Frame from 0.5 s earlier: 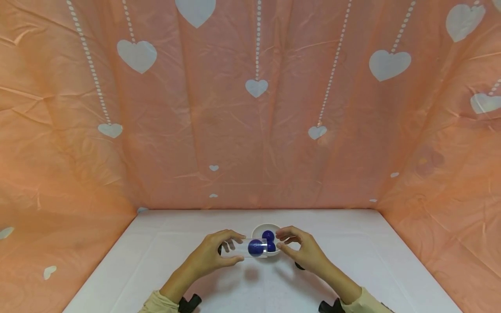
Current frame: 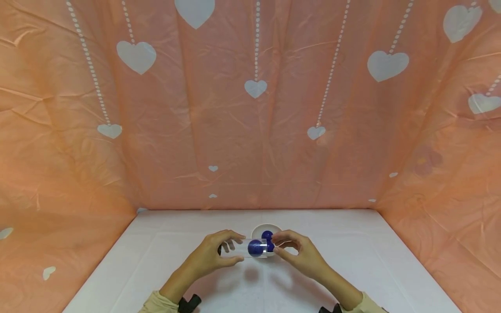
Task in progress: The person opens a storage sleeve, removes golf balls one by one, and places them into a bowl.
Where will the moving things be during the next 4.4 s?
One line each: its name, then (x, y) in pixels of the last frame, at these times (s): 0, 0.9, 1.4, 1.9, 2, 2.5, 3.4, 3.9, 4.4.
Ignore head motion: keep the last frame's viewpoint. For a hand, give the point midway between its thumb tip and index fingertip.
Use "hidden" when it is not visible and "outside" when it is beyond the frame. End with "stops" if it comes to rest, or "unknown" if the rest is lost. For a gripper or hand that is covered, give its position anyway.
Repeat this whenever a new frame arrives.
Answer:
blue golf ball: (255, 248) (256, 249) (256, 250) (265, 249) (266, 249) (267, 251) (273, 242) (279, 239) hidden

